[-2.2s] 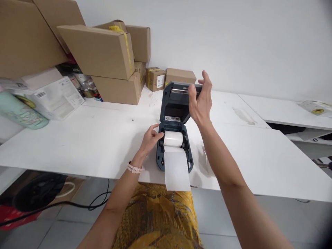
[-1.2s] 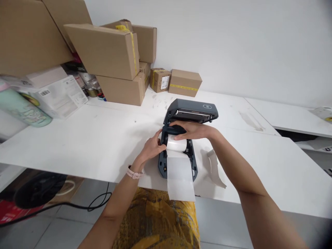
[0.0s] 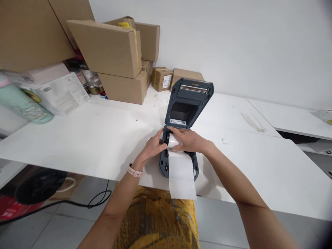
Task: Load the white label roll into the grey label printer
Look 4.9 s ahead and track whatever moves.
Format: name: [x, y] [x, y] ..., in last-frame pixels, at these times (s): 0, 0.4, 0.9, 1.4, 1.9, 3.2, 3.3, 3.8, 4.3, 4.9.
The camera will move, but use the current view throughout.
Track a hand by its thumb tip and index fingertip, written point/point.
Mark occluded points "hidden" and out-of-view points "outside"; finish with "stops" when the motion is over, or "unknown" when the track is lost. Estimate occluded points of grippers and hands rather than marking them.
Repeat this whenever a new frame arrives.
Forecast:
large white label roll: [177, 142] [188, 144] [208, 134] [203, 138] stops
small white paper roll: hidden hidden [218, 152] [217, 154] [183, 146] [176, 148] [177, 148] stops
right hand: [173, 148]/[168, 127] [190, 156]/[177, 124] [206, 138]/[207, 128] [220, 156]/[216, 148] [185, 149]/[178, 141] [186, 177]/[178, 173] [186, 177]/[178, 173] [186, 179]/[178, 175] [182, 182]/[178, 184] [181, 184]/[177, 185]

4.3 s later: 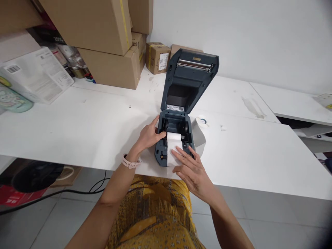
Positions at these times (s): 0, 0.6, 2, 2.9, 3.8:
grey label printer with hinged lid: [177, 114] [177, 114] [181, 125] [178, 135] [179, 136]
left hand: [165, 132]/[160, 115] [166, 132]/[160, 114] [169, 164]/[149, 138] [168, 150]/[160, 133] [179, 169]/[172, 186]
right hand: [178, 171]/[174, 173] [177, 172]/[172, 174] [228, 84]/[203, 82] [193, 151]/[197, 135] [192, 153]/[184, 147]

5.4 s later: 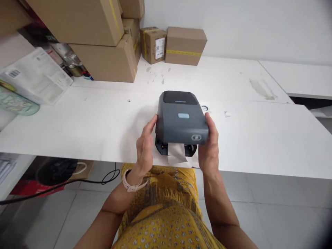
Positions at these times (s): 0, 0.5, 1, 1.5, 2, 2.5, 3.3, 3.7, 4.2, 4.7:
grey label printer with hinged lid: [181, 122] [177, 105] [177, 106] [176, 107] [176, 107] [177, 106] [177, 105] [179, 103] stops
large white label roll: [205, 110] [205, 110] [205, 110] [205, 110] [205, 110] [205, 110] [202, 110] [181, 114] [175, 119] [175, 118]
small white paper roll: [175, 126] [175, 126] [175, 126] [176, 126] [176, 127] [241, 132] [224, 130] stops
left hand: [147, 132]/[155, 116] [166, 125]/[161, 105] [164, 124]/[160, 105] [160, 125]/[162, 103] [160, 125]/[162, 104] [160, 123]/[162, 106] [161, 123]/[159, 104] [160, 123]/[156, 103] [159, 122]/[157, 104] [160, 122]/[159, 106]
right hand: [210, 143]/[208, 116] [201, 37]/[220, 5] [174, 118]/[168, 120] [175, 125]/[168, 123] [177, 131]/[170, 124] [242, 138]/[235, 127] [203, 118]/[199, 106] [182, 125]/[176, 110] [168, 126]/[164, 111] [163, 164]/[163, 142]

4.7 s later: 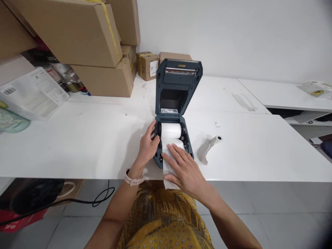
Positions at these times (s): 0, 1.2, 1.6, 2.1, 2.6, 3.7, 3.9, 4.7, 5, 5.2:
grey label printer with hinged lid: [174, 116] [175, 117] [179, 137] [176, 139] [174, 138] [174, 137] [174, 138] [178, 136] [178, 128] [175, 118]
left hand: [157, 135]/[156, 120] [157, 54]/[165, 60] [169, 154]/[175, 147] [163, 162]/[171, 156] [155, 177]/[158, 185] [166, 167]/[151, 144] [167, 165]/[152, 143] [159, 161]/[154, 137] [153, 121]/[151, 108] [163, 131]/[158, 112]
right hand: [162, 178]/[161, 155] [167, 183]/[164, 166] [180, 203]/[173, 193] [185, 151]/[195, 136] [184, 152]/[195, 136] [175, 150]/[174, 149] [184, 158]/[182, 147] [207, 161]/[199, 138] [205, 107]/[209, 82] [197, 74]/[204, 55]

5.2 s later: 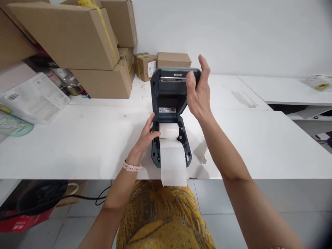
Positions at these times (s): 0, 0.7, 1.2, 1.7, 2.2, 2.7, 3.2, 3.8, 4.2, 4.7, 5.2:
large white label roll: [169, 131] [169, 130] [180, 123] [196, 122] stops
small white paper roll: [215, 138] [215, 138] [215, 138] [215, 138] [215, 138] [167, 133] [165, 138] [166, 138] stops
left hand: [160, 131]/[155, 112] [159, 136]/[155, 114] [157, 137]/[151, 115] [157, 136]/[154, 115] [157, 136]/[155, 117] [157, 137]/[156, 118] [157, 137]/[156, 118] [157, 137]/[156, 118] [157, 137]/[157, 118] [157, 137]/[156, 117] [159, 135]/[156, 117]
right hand: [190, 73]/[196, 54] [167, 136]/[163, 123] [184, 137]/[171, 109] [196, 127]/[194, 114] [216, 143]/[212, 136] [169, 139]/[165, 129] [169, 142]/[161, 138] [178, 180]/[164, 147] [173, 161]/[164, 154] [179, 161]/[164, 158] [183, 167]/[163, 157]

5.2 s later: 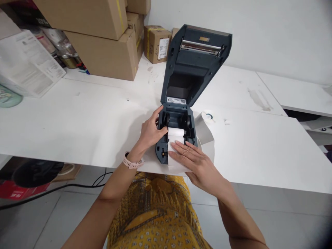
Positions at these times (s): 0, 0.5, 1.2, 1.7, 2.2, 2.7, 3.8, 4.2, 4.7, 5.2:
grey label printer with hinged lid: [179, 106] [180, 105] [182, 104] [181, 107] [176, 131] [176, 130] [176, 130] [176, 131] [182, 126] [180, 107]
left hand: [164, 127]/[164, 106] [166, 127]/[163, 106] [178, 150]/[169, 122] [171, 174]/[176, 164] [176, 176]/[171, 165] [174, 166]/[174, 152] [172, 169]/[172, 185] [155, 152]/[154, 135] [160, 120]/[155, 103] [170, 130]/[165, 107]
right hand: [187, 165]/[168, 153] [187, 165]/[169, 153] [210, 168]/[200, 146] [263, 41]/[211, 51] [189, 156]/[183, 141] [192, 155]/[186, 140] [189, 155]/[183, 141] [183, 158]/[183, 141] [228, 127]/[242, 82] [224, 60]/[235, 26]

